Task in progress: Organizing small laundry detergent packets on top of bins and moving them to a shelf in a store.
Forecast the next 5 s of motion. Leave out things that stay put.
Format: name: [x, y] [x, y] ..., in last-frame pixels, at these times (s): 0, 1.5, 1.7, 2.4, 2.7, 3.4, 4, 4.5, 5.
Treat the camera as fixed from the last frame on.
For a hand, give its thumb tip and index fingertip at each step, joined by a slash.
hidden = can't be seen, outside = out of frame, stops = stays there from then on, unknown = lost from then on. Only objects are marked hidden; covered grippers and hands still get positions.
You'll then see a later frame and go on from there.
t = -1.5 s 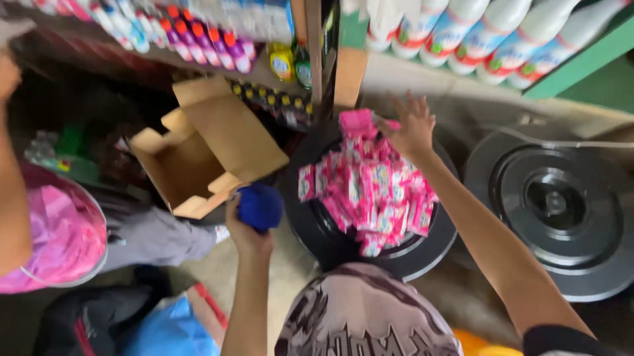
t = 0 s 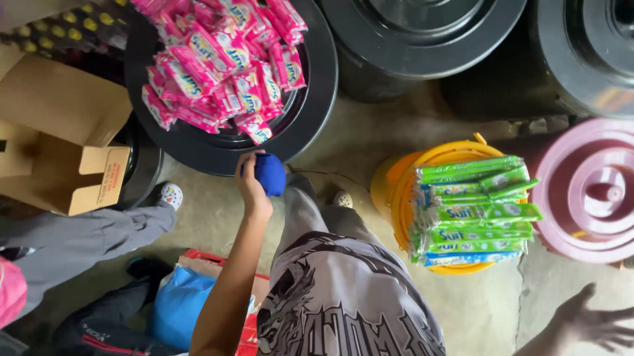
blue cloth: [269, 174] [293, 80] [227, 6] outside [180, 81] [283, 25] outside outside outside
stack of pink detergent packets: hidden [235, 48] [273, 47] [106, 30] outside [304, 82] outside hidden outside
left hand: [251, 158]/[260, 155] [315, 81]/[309, 64] [255, 23]/outside outside [249, 80]/[168, 27] [292, 13]/outside outside unknown
right hand: [601, 284]/outside [287, 82]/[282, 33] [288, 68]/[260, 37] [186, 26]/outside outside outside outside unknown

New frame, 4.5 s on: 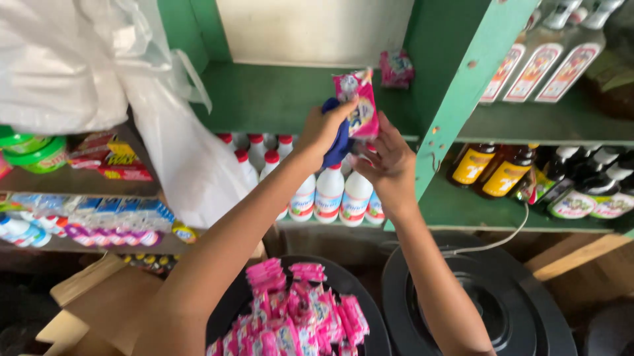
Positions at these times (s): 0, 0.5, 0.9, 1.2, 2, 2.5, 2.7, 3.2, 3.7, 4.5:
blue cloth: [337, 133] [372, 72] [376, 73] [381, 83] [382, 80] [200, 343] outside outside outside [296, 351]
stack of pink detergent packets: [358, 103] [399, 65] [409, 61] [410, 59] [402, 64] hidden hidden hidden hidden hidden
pink Surf detergent packet: hidden hidden hidden hidden hidden hidden hidden [299, 330] [278, 320] [263, 327]
left hand: [368, 101]/[355, 119] [389, 42]/[379, 49] [411, 61]/[388, 59] [410, 78]/[396, 66] [385, 83]/[380, 72] [178, 336]/[193, 324] outside outside [312, 354]/[302, 344] [307, 355]/[307, 355]
right hand: [349, 166]/[377, 119] [368, 111]/[371, 104] [375, 102]/[377, 98] [374, 101]/[375, 98] [365, 123]/[370, 117] [342, 213]/[341, 195] [286, 317]/[292, 307] [296, 331]/[304, 329] [303, 331]/[294, 316] outside/[290, 319]

